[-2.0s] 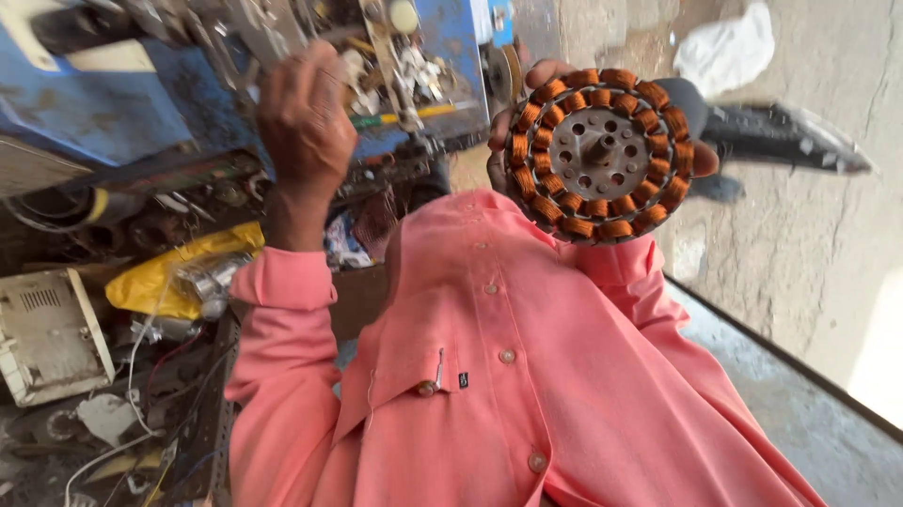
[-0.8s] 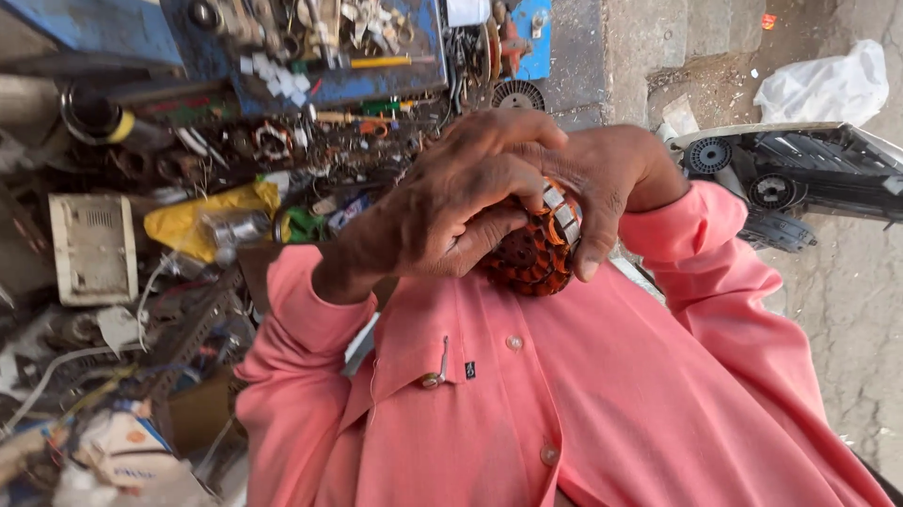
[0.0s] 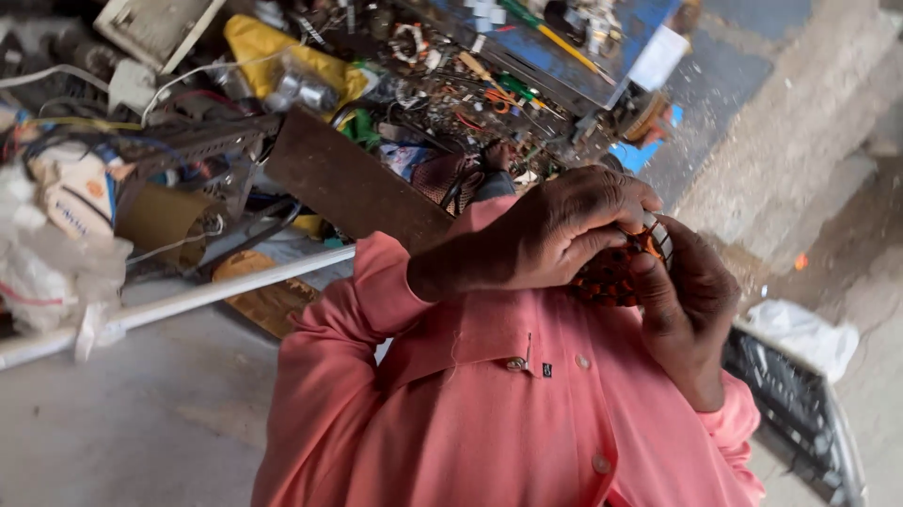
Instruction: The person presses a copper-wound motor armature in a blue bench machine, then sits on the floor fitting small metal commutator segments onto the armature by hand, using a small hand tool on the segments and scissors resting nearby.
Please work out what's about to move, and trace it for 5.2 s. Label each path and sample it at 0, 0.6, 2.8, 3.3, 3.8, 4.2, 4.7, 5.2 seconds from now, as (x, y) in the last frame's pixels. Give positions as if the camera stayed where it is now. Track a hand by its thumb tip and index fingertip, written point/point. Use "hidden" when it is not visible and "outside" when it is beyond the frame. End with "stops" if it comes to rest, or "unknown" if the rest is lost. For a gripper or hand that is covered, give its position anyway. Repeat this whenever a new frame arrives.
copper-wound motor armature: (621, 265) (560, 218) (410, 226) stops
orange-handled scissors: hidden hidden hidden hidden hidden (467, 250) (488, 251) (454, 249)
left hand: (622, 241)/(633, 224) (569, 210)/(565, 193) unknown
right hand: (644, 257)/(654, 216) (588, 201)/(579, 191) (409, 237)/(423, 221) (419, 234)/(435, 221) (418, 230)/(433, 217) (462, 248)/(470, 243) (477, 260)/(498, 249) (445, 262)/(469, 238)

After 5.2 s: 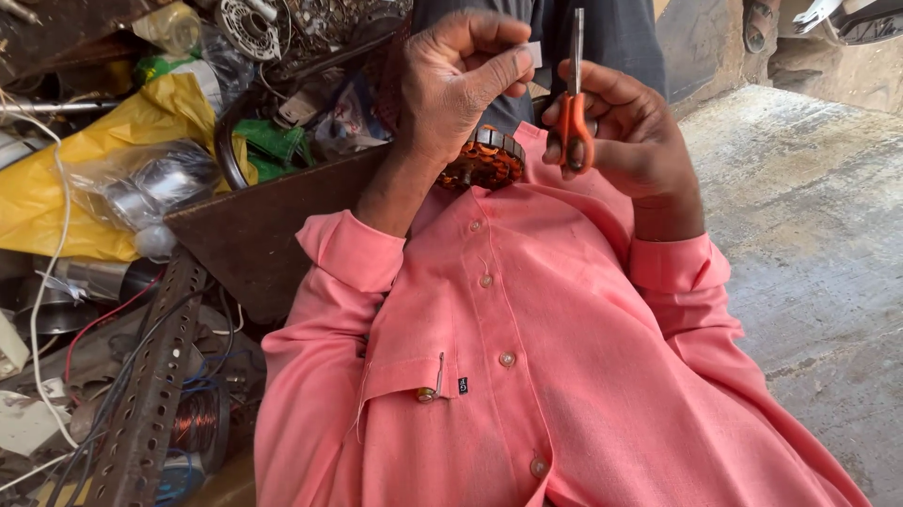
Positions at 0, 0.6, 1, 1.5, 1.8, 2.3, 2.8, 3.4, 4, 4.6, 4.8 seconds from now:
orange-handled scissors: (574, 113) (544, 126) (560, 133) (581, 103) (699, 82) (674, 105) (649, 127) stops
small white insulating piece: (532, 55) (540, 62) (548, 62) (546, 81) (531, 67) (550, 98) (546, 104) (546, 94) (501, 127) (458, 159) (465, 161)
left hand: (524, 53)/(520, 30) (529, 59)/(510, 24) (539, 66)/(523, 28) (539, 85)/(526, 46) (529, 65)/(520, 36) (544, 97)/(547, 63) (543, 98)/(536, 51) (545, 97)/(524, 60) (525, 64)/(526, 40) (447, 173)/(454, 157) (458, 178)/(459, 162)
right hand: (574, 148)/(568, 68) (531, 170)/(530, 96) (551, 168)/(552, 105) (572, 137)/(573, 114) (664, 113)/(699, 59) (584, 111)/(590, 90) (555, 111)/(553, 97) (551, 103)/(558, 89) (530, 108)/(535, 67) (488, 172)/(471, 134) (485, 171)/(470, 136)

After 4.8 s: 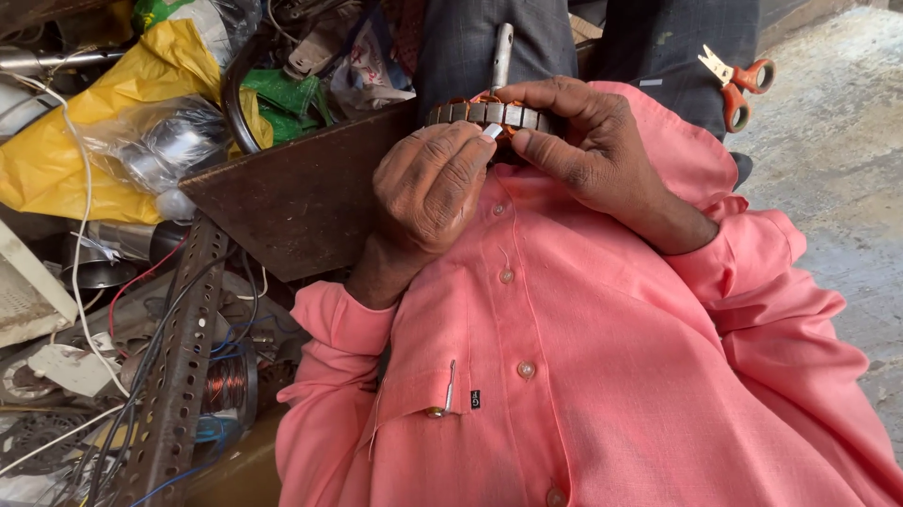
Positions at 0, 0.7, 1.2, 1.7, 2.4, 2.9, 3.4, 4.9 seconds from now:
copper-wound motor armature: (494, 121) (492, 129) (492, 128) (490, 124) (495, 112) (475, 111) (479, 115) (514, 135)
orange-handled scissors: (734, 85) (734, 85) (734, 85) (734, 85) (734, 85) (734, 85) (734, 85) (608, 84)
left hand: (484, 150)/(484, 134) (486, 149)/(496, 142) (484, 148)/(491, 138) (506, 153)/(500, 132) (485, 111)/(486, 91) unknown
right hand: (517, 140)/(501, 95) (509, 150)/(509, 116) (506, 150)/(508, 118) (503, 144)/(506, 108) (514, 114)/(515, 91) (513, 101)/(507, 63) (508, 111)/(503, 68) (594, 138)/(602, 56)

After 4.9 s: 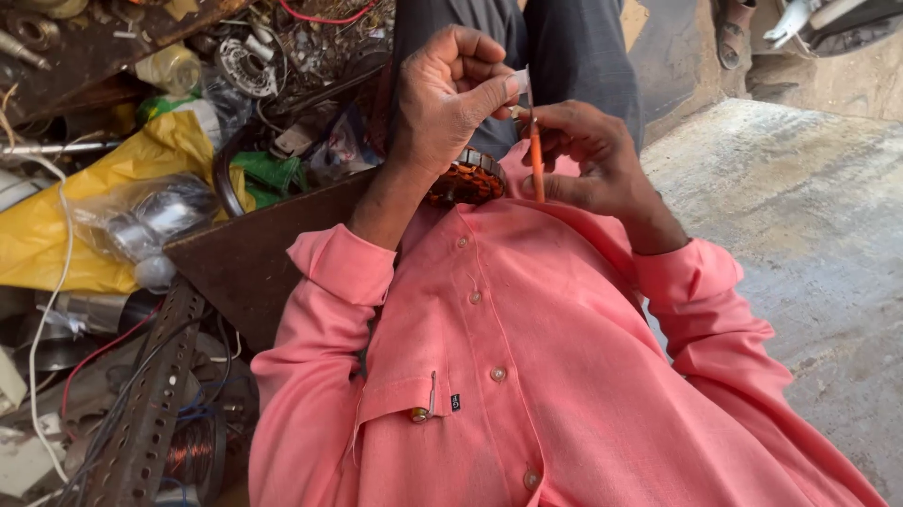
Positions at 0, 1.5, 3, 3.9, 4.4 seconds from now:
copper-wound motor armature: (468, 177) (468, 177) (468, 177) (440, 168) (444, 173)
orange-handled scissors: (535, 141) (604, 220) stops
small white insulating piece: (519, 82) (537, 108) (523, 106) (451, 172) (452, 183)
left hand: (512, 79)/(496, 55) (531, 105)/(536, 80) (524, 100)/(508, 69) (442, 184)/(446, 172) (441, 197)/(448, 189)
right hand: (532, 185)/(529, 124) (563, 126)/(565, 109) (535, 109)/(532, 99) (470, 197)/(458, 154) (470, 191)/(463, 170)

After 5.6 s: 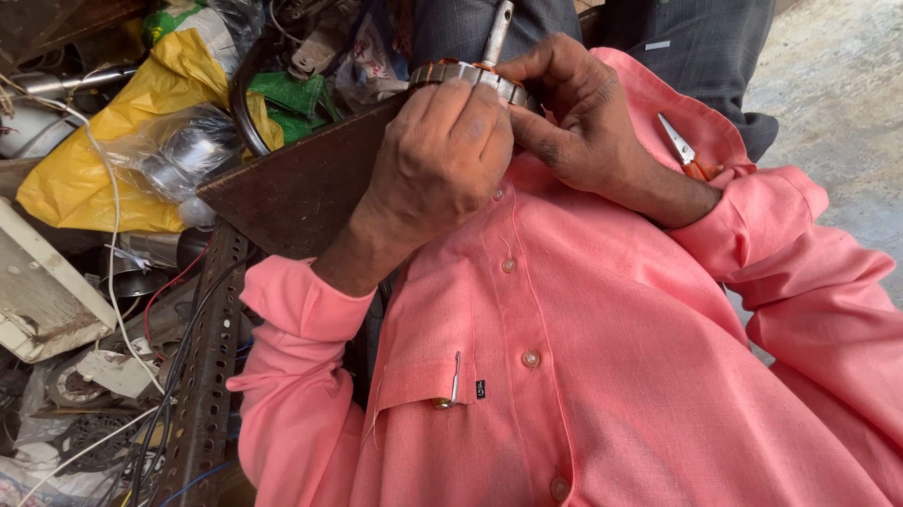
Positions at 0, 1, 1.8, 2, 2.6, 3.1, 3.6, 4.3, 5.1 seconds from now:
copper-wound motor armature: (476, 87) (482, 84) (489, 128) (490, 129) (522, 170) (525, 174) (494, 110) (489, 111) (487, 110)
left hand: (502, 110)/(496, 105) (481, 78)/(480, 52) (500, 152)/(483, 136) (504, 157)/(485, 139) (542, 221)/(519, 181) (526, 195)/(507, 154) (495, 109)/(483, 87) (469, 116)/(488, 101) (476, 131)/(483, 117)
right hand: (499, 114)/(504, 80) (504, 103)/(497, 69) (502, 160)/(502, 107) (506, 167)/(505, 111) (569, 221)/(559, 162) (555, 196)/(551, 144) (512, 108)/(505, 81) (520, 142)/(515, 71) (515, 123)/(515, 88)

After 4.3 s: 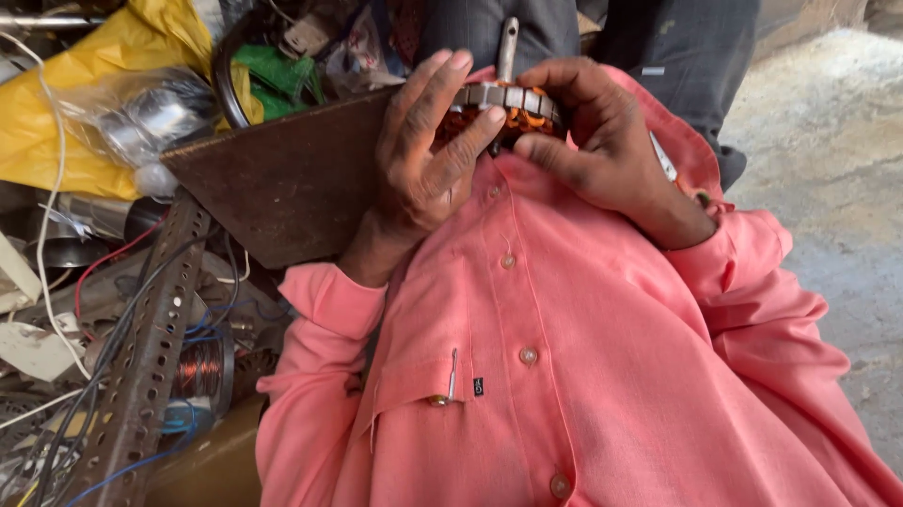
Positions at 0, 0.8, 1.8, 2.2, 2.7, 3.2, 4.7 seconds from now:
copper-wound motor armature: (499, 113) (498, 111) (502, 115) (498, 97) (482, 84) (486, 92) (528, 119)
orange-handled scissors: (672, 173) (672, 173) (672, 173) (672, 173) (672, 173) (672, 173) (610, 82)
left hand: (476, 116)/(500, 103) (482, 131)/(492, 118) (492, 133)/(494, 127) (480, 91)/(497, 65) unknown
right hand: (522, 147)/(526, 80) (520, 129)/(524, 96) (517, 138)/(520, 104) (522, 115)/(524, 87) (523, 80)/(520, 52) (532, 98)/(527, 57) (586, 132)/(604, 43)

